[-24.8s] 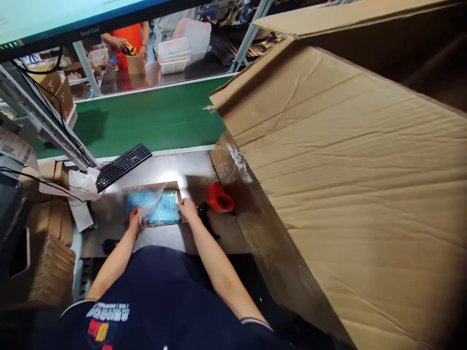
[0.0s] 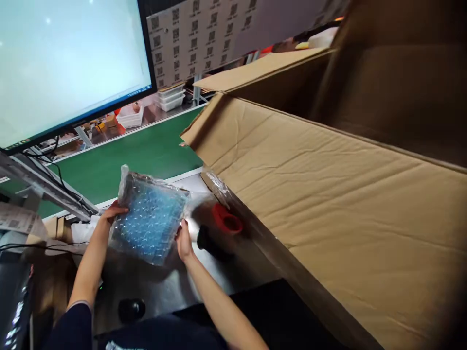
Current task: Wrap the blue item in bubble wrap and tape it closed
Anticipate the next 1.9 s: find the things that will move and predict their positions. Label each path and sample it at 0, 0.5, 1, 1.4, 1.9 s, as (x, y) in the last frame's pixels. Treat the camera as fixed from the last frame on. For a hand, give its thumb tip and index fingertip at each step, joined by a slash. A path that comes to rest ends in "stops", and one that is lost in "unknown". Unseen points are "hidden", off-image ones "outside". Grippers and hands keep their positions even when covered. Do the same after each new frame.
blue item in bubble wrap: (149, 219) (173, 255) (148, 233) (151, 238) (159, 247)
left hand: (130, 211)/(130, 201) (141, 226)/(151, 234) (137, 220)/(136, 219) (159, 242)/(163, 243) (144, 281)/(149, 262)

